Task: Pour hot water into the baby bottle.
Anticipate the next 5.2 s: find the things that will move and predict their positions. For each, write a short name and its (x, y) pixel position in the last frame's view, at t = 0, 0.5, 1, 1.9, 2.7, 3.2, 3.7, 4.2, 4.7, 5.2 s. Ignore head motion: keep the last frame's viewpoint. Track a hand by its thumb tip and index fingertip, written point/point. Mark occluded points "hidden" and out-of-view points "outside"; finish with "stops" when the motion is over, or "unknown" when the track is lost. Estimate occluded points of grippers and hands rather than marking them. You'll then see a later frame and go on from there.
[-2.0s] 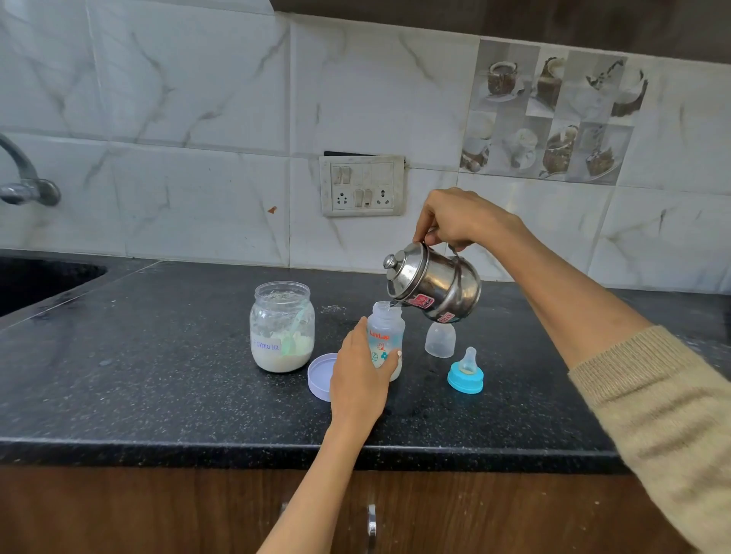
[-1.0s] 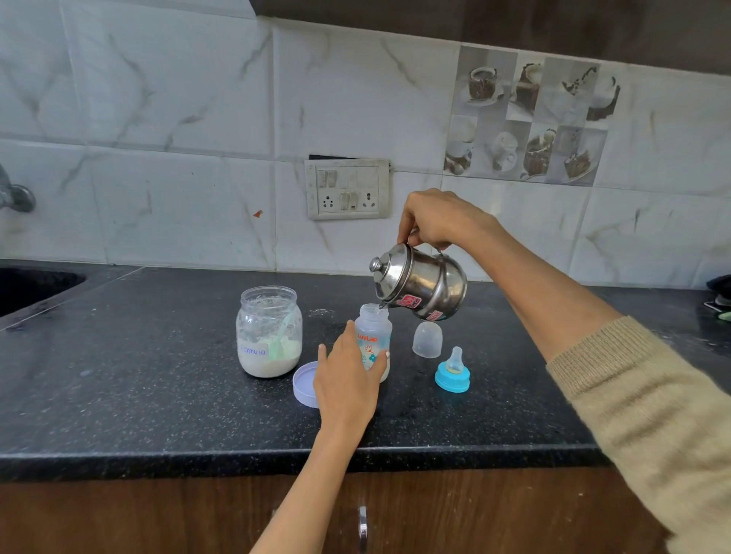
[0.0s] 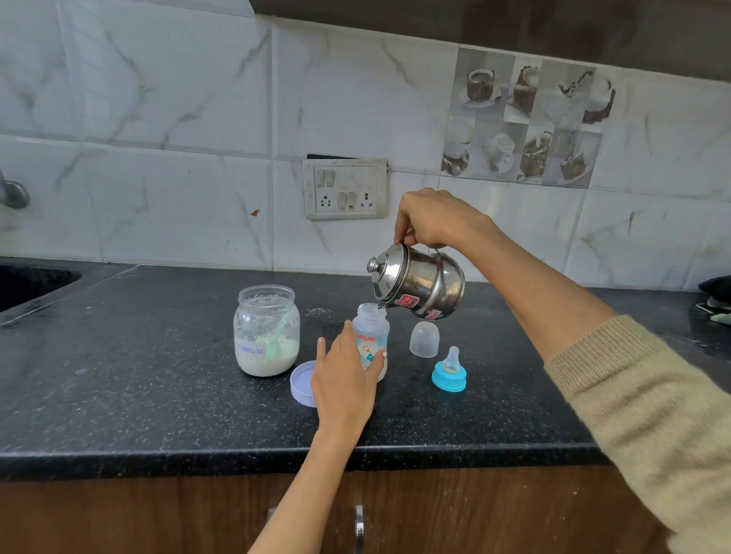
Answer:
small steel kettle: (419, 282) (417, 281) (417, 282) (415, 280) (411, 277) (413, 276) (412, 275) (409, 273) stops
right hand: (414, 236)/(397, 237) (414, 236)/(395, 237) (412, 235)/(393, 236) (409, 231)/(388, 235) (404, 228)/(383, 234) (405, 229)/(384, 233) (400, 227)/(382, 233) (396, 228)/(381, 234) (394, 227)/(376, 231) (391, 227)/(374, 230)

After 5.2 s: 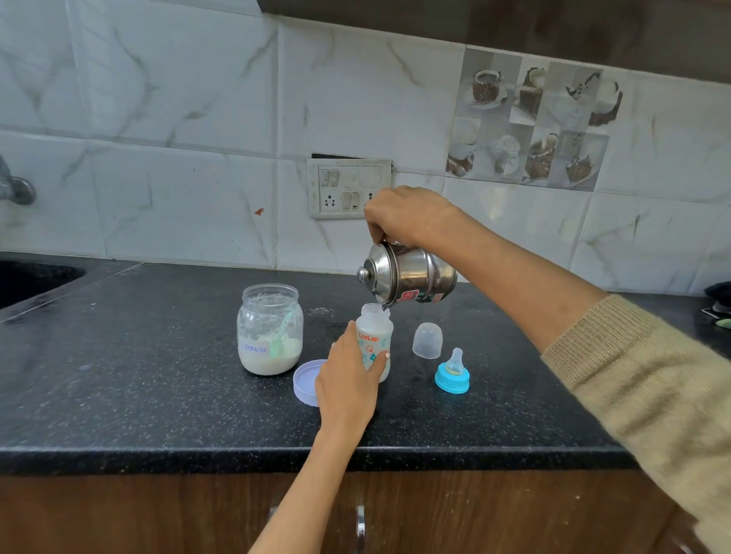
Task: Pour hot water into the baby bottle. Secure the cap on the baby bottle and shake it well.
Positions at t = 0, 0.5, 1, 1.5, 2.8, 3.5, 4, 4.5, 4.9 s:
small steel kettle: (410, 274) (410, 274) (411, 274) (422, 278) (389, 280) (380, 299) stops
blue bottle ring with nipple: (452, 376) (452, 376) (452, 376) (452, 376) (452, 376) (452, 376) (452, 376) (452, 376) (381, 286)
right hand: (396, 227)/(379, 230) (394, 228)/(378, 231) (395, 227)/(380, 232) (414, 231)/(397, 234) (422, 274)/(413, 265) (408, 299)/(400, 291) (417, 284)/(419, 264) (440, 377)/(437, 353) (378, 288)/(365, 272)

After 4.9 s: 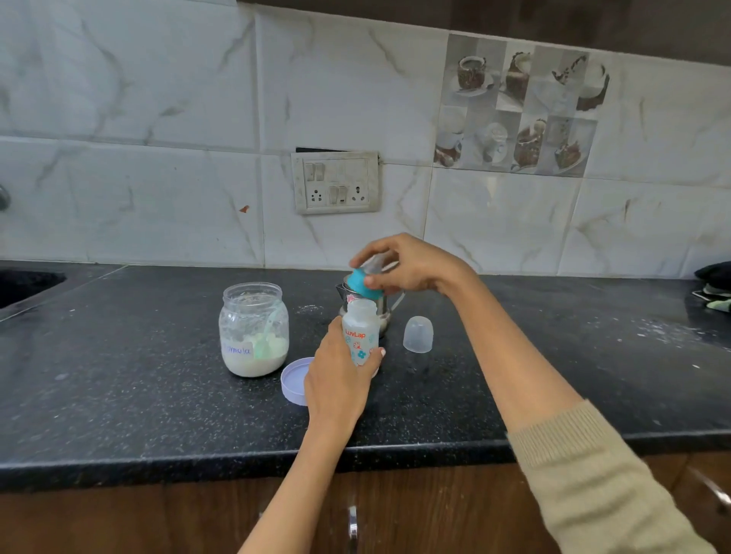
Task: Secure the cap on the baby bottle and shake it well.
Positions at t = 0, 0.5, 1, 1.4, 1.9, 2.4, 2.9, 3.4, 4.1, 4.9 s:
blue bottle ring with nipple: (365, 281) (361, 305) stops
left hand: (381, 344)/(346, 314) (377, 345)/(345, 316) (375, 345)/(345, 317) (375, 345)/(345, 317) (376, 346)/(346, 317) (377, 345)/(344, 315) (377, 346)/(346, 317) (376, 348)/(345, 319) (378, 351)/(348, 325) (376, 349)/(344, 329)
right hand: (363, 283)/(350, 268) (359, 308)/(341, 298) (346, 320)/(353, 299) (342, 313)/(348, 295) (343, 315)/(331, 295) (372, 320)/(342, 314) (346, 310)/(354, 282) (344, 319)/(366, 306) (336, 297)/(372, 295) (342, 318)/(360, 297)

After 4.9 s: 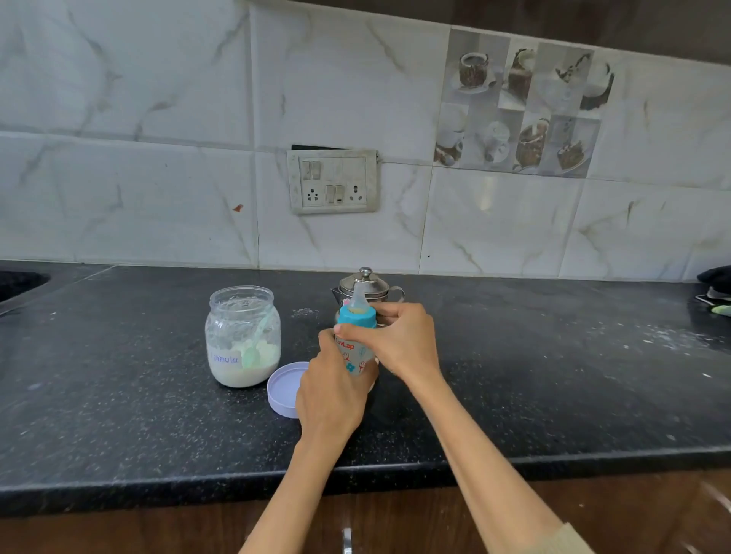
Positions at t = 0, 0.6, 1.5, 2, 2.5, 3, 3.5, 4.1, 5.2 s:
printed baby bottle: (355, 348) (355, 351) (354, 350) (350, 349) (367, 304) (383, 316) (369, 328) (368, 335) (377, 303)
blue bottle ring with nipple: (356, 314) (358, 317) (356, 320) (352, 319) (384, 258) (408, 277) (373, 283) (376, 289) (401, 257)
clear dome bottle cap: (415, 338) (414, 335) (357, 303) (350, 302) (393, 239) (420, 261) (376, 263) (381, 268) (412, 238)
left hand: (374, 358)/(340, 337) (377, 362)/(343, 336) (374, 364)/(343, 340) (357, 352)/(339, 339) (403, 364)/(302, 311) (407, 368)/(305, 305) (408, 369)/(312, 303) (392, 360)/(321, 312) (408, 369)/(309, 304)
right hand: (337, 325)/(357, 302) (397, 340)/(410, 307) (340, 312)/(345, 271) (322, 322)/(343, 280) (349, 281)/(391, 221) (368, 300)/(408, 243) (348, 307)/(372, 239) (342, 307)/(378, 242) (368, 312)/(376, 285)

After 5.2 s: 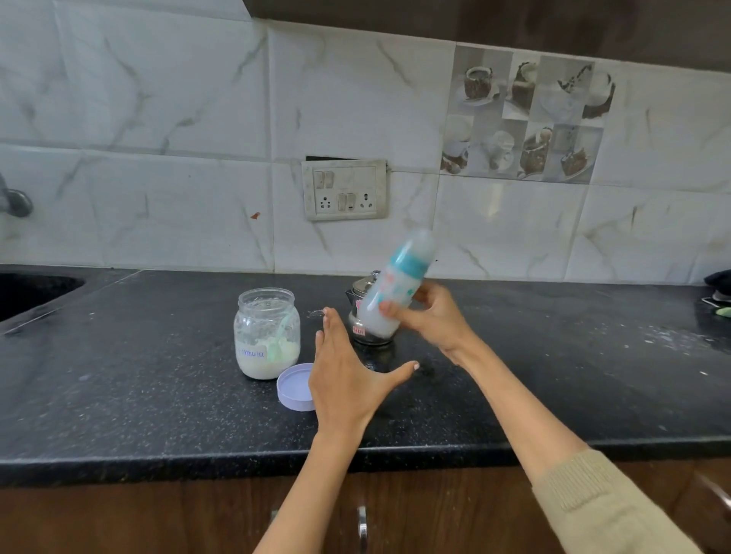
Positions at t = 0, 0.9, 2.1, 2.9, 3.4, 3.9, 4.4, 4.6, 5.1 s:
printed baby bottle: (387, 303) (382, 310) (377, 329) (382, 329) (388, 328) (382, 341) (377, 336) (388, 316) (376, 334)
blue bottle ring with nipple: (409, 262) (399, 269) (375, 289) (387, 286) (390, 285) (380, 304) (378, 296) (406, 276) (382, 292)
clear dome bottle cap: (419, 244) (407, 253) (374, 270) (390, 267) (392, 263) (378, 284) (377, 275) (415, 257) (387, 272)
left hand: (416, 363)/(327, 304) (412, 363)/(331, 304) (407, 359)/(345, 306) (408, 358)/(362, 328) (416, 359)/(335, 311) (419, 364)/(342, 310) (411, 362)/(344, 313) (409, 359)/(339, 312) (406, 361)/(351, 317)
right hand: (380, 311)/(387, 287) (375, 312)/(375, 296) (374, 317)/(371, 292) (366, 320)/(373, 295) (373, 315)/(381, 296) (366, 328)/(372, 304) (360, 324)/(367, 302) (373, 309)/(384, 292) (360, 326)/(368, 303)

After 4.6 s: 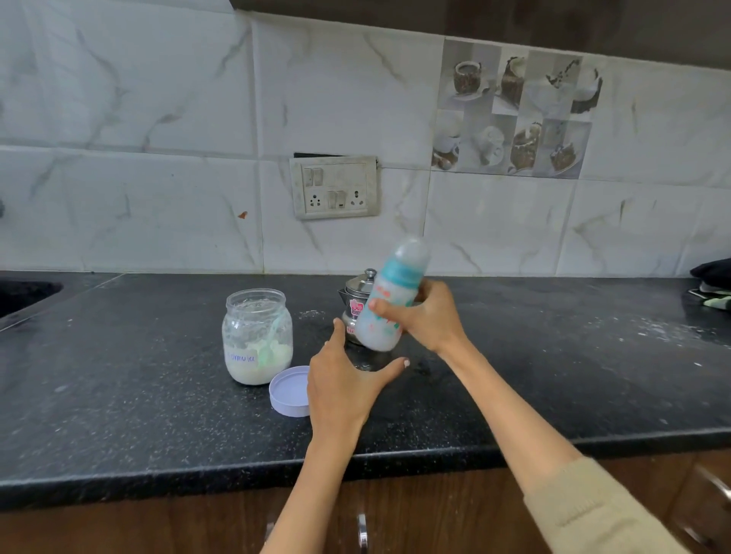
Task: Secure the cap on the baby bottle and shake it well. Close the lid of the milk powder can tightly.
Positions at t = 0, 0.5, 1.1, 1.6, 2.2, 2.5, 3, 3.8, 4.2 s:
printed baby bottle: (385, 315) (372, 334) (375, 340) (371, 340) (366, 357) (401, 346) (437, 318) stops
blue bottle ring with nipple: (402, 273) (378, 291) (378, 302) (377, 303) (367, 324) (406, 310) (441, 288) stops
clear dome bottle cap: (411, 254) (382, 269) (379, 281) (380, 282) (368, 303) (407, 291) (442, 273) stops
lavender jar lid: (295, 391) (295, 391) (295, 391) (295, 391) (295, 391) (295, 391) (295, 391) (301, 390) (315, 339)
left hand: (408, 359)/(334, 312) (404, 361)/(346, 317) (408, 360)/(346, 313) (398, 357)/(357, 323) (386, 369)/(361, 339) (402, 376)/(343, 331) (403, 370)/(340, 326) (294, 347)/(210, 312) (283, 368)/(243, 341)
right hand: (369, 308)/(379, 290) (355, 327)/(364, 302) (357, 332)/(368, 304) (352, 343)/(361, 316) (355, 374)/(365, 338) (393, 354)/(396, 327) (433, 328)/(437, 308) (272, 420)/(328, 345) (288, 365)/(329, 295)

